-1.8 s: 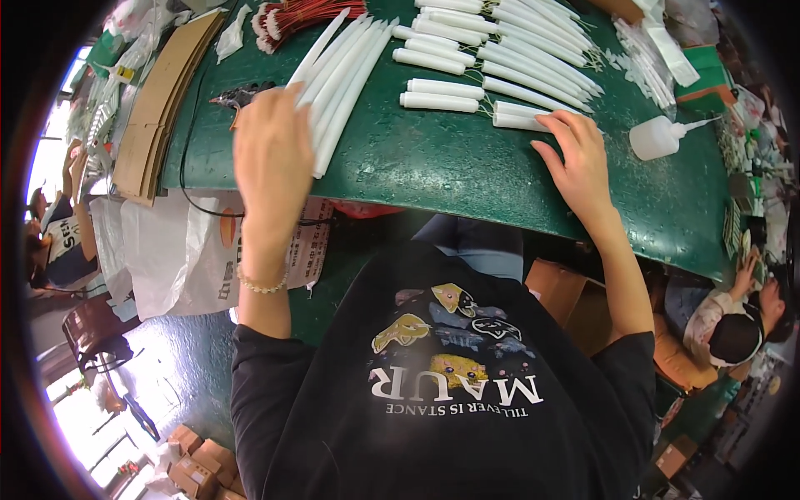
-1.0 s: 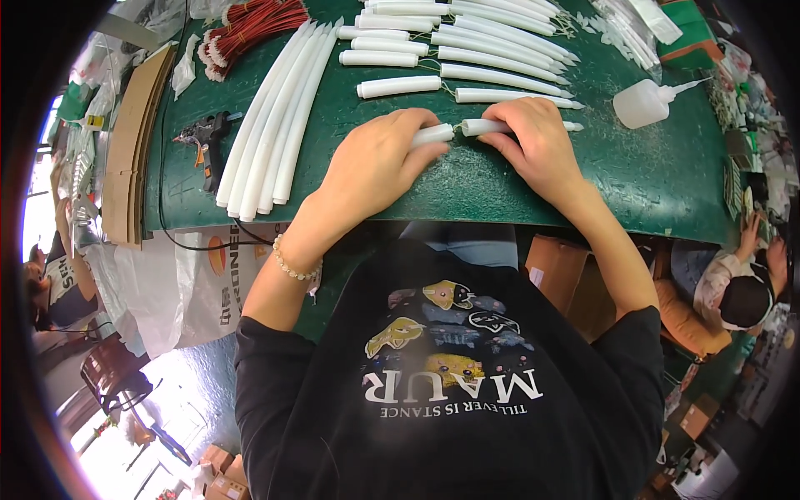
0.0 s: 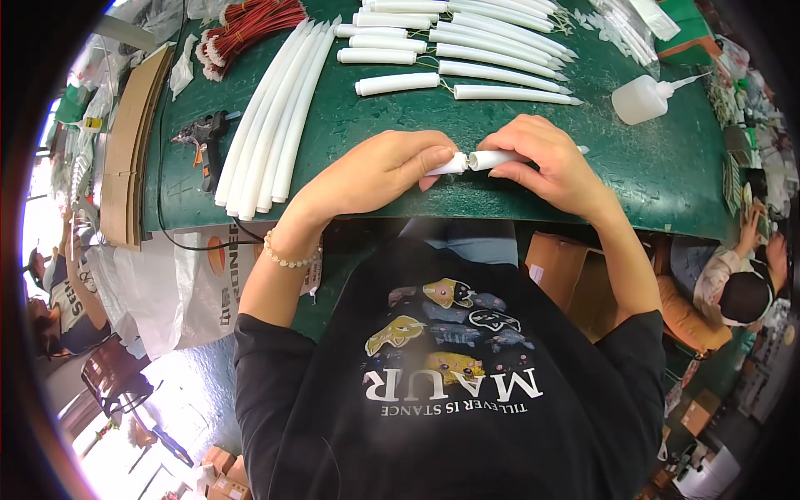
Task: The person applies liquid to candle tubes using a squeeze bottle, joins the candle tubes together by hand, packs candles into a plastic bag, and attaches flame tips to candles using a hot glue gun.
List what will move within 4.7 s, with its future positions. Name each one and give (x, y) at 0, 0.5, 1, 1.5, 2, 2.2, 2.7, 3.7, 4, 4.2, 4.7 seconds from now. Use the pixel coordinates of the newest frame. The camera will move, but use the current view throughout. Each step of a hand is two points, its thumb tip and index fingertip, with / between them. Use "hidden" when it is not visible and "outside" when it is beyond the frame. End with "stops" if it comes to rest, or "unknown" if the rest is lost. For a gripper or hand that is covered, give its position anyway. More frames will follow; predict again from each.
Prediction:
white two-part taper candle: (478, 160) (477, 164) (475, 170) (474, 170) (473, 167) (473, 163) (471, 166) (467, 160) (460, 154) (456, 171) (458, 197)
left hand: (449, 153)/(446, 168) (451, 152)/(453, 162) (451, 172)/(449, 160) (451, 184)/(446, 163) (452, 185)/(442, 162) (454, 179)/(439, 162) (451, 178)/(433, 167) (456, 178)/(433, 166) (448, 171)/(425, 159) (428, 184)/(418, 162) (437, 215)/(416, 203)
right hand: (497, 171)/(490, 149) (498, 174)/(490, 153) (494, 180)/(484, 156) (496, 180)/(485, 158) (494, 180)/(484, 156) (491, 174)/(484, 150) (490, 178)/(483, 154) (486, 171)/(479, 150) (480, 166)/(469, 137) (486, 177)/(471, 145) (482, 205)/(469, 181)

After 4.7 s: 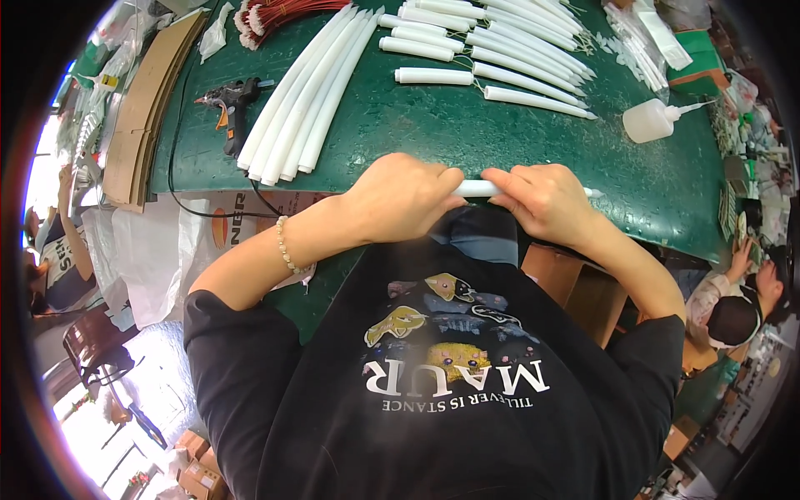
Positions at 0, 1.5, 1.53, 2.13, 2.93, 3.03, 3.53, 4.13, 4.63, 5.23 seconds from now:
white two-part taper candle: (480, 189) (284, 87) (284, 87) (284, 87) (284, 87) (284, 87) (284, 87) (284, 87) (284, 87) hidden
white two-part taper candle: (490, 92) (493, 101) (494, 104) (494, 138) (488, 159) (488, 156) (486, 149) (488, 184) (471, 180) (297, 66)
left hand: (458, 204)/(439, 190) (468, 102)/(465, 97) (469, 106)/(468, 100) (471, 137)/(465, 138) (475, 170)/(456, 158) (476, 169)/(456, 157) (473, 165)/(460, 150) (466, 196)/(448, 182) (454, 194)/(432, 184) (284, 120)/(280, 98)
right hand: (500, 201)/(490, 176) (510, 108)/(518, 95) (511, 112)/(518, 98) (511, 149)/(513, 129) (505, 172)/(500, 146) (505, 171)/(497, 144) (498, 165)/(495, 141) (506, 196)/(499, 169) (490, 192)/(482, 166) (511, 96)/(509, 57)

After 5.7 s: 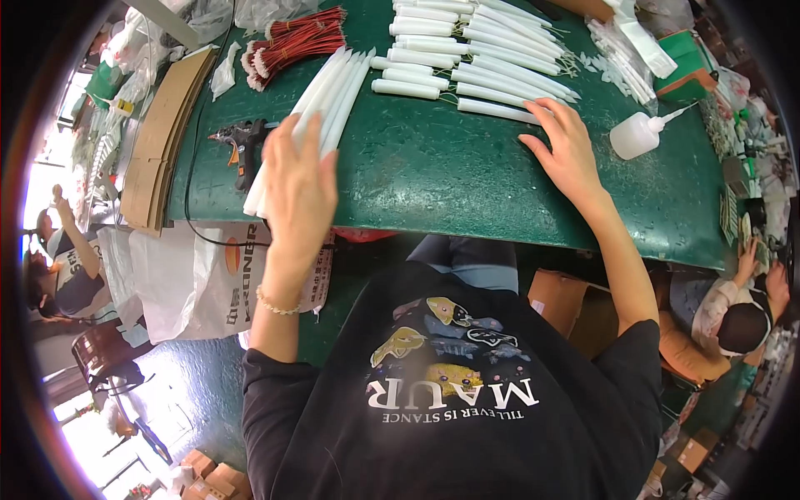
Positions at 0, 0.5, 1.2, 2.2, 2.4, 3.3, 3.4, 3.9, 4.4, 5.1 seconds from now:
bunch of short white candle tubes: (414, 67) (419, 76) (421, 102) (426, 100) (426, 104) (439, 126) stops
bunch of tapered white candle tubes: (512, 87) (515, 91) (517, 110) (518, 108) (518, 111) (534, 130) stops
translucent plastic bag with red print: (638, 35) (638, 35) (638, 35) (638, 35) (638, 35) (638, 35) (638, 35) (638, 35) (638, 35) outside
bunch of long white taper candles: (326, 106) (326, 106) (326, 106) (326, 106) (326, 106) (302, 135) (297, 137) (311, 136) (329, 99) (329, 99)
left hand: (329, 150)/(321, 113) (391, 67)/(391, 46) (410, 70)/(409, 66) (426, 71)/(427, 64) (423, 72)/(423, 66) (356, 90)/(329, 59) (356, 89)/(322, 59) (364, 88)/(329, 68) (371, 68)/(340, 47) outside
right hand: (526, 135)/(531, 102) (483, 116)/(495, 76) (490, 129)/(497, 85) (484, 130)/(490, 75) (483, 141)/(488, 79) (497, 164)/(497, 109) (477, 185)/(469, 136) (453, 216)/(438, 174) (488, 71)/(491, 35) outside

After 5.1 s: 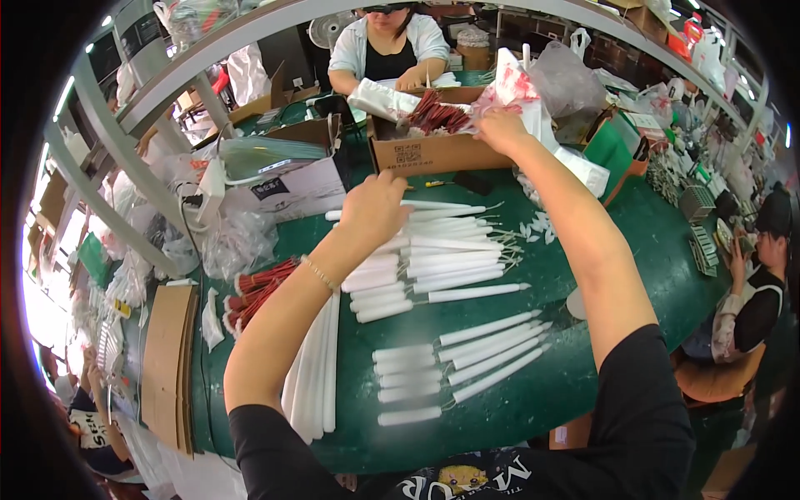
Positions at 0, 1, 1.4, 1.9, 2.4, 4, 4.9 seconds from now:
translucent plastic bag with red print: (520, 100) (515, 106) (512, 98) (501, 93) (496, 93) (504, 173) (520, 485)
left hand: (408, 208)/(397, 190) (461, 126)/(461, 116) (482, 133)/(479, 118) (480, 130)/(477, 131) (498, 129)/(493, 98) (505, 326)/(529, 248) outside
right hand: (481, 135)/(481, 121) (482, 111)/(488, 108) (476, 106)/(479, 100) (499, 31)/(497, 22) outside/(563, 0) (767, 215)/(763, 197) (623, 423)/(611, 416)

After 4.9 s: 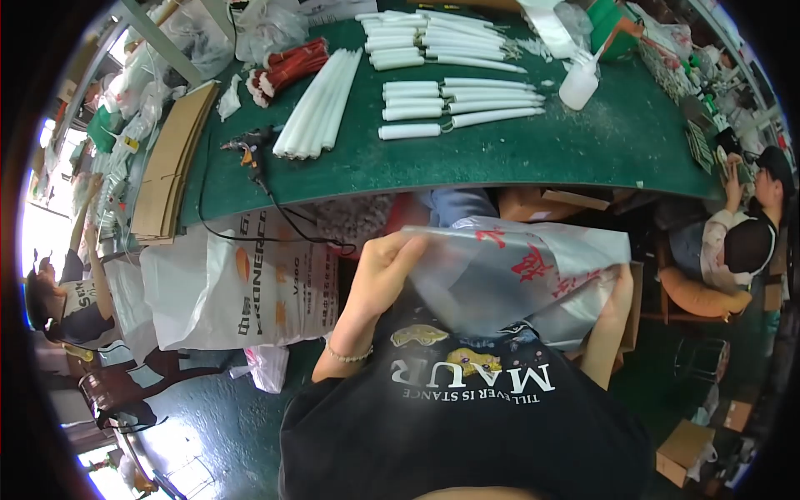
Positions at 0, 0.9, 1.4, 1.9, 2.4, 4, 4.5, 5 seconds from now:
translucent plastic bag with red print: (512, 275) (482, 245) (496, 239) (488, 246) (501, 234) (464, 251) (479, 243) (496, 250)
left hand: (423, 238)/(438, 244) (484, 237)/(466, 253) (454, 216)/(466, 231) (454, 211)/(468, 222) (480, 265)/(463, 217) (491, 262)/(499, 239) (388, 226)/(398, 227) (440, 276)/(447, 257)
right hand: (615, 247)/(603, 236) (486, 250)/(494, 243) (533, 229)/(536, 228) (496, 258)/(489, 229) (510, 244)/(506, 236) (493, 248)/(500, 219) (580, 216)/(577, 211) (506, 239)/(501, 233)

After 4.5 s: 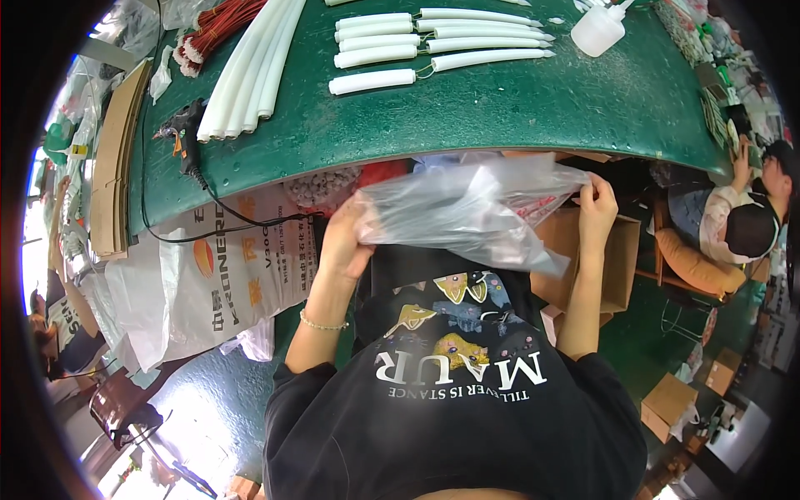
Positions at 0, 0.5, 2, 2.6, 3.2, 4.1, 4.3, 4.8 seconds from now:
translucent plastic bag with red print: (469, 210) (489, 219) (451, 202) (451, 205) (455, 209) (442, 217) (435, 215) (419, 217)
left hand: (358, 194)/(370, 195) (423, 257)/(430, 227) (413, 206)/(438, 199) (432, 233)/(434, 204) (409, 204)/(405, 205) (417, 214)/(419, 184) (416, 238)/(423, 213) (292, 31)/(252, 30)
right hand: (586, 182)/(583, 174) (500, 204)/(493, 195) (537, 212)/(531, 192) (489, 194)/(495, 183) (508, 141)/(508, 126) (510, 226)/(491, 208) (491, 203)/(474, 162) (482, 217)/(469, 184)

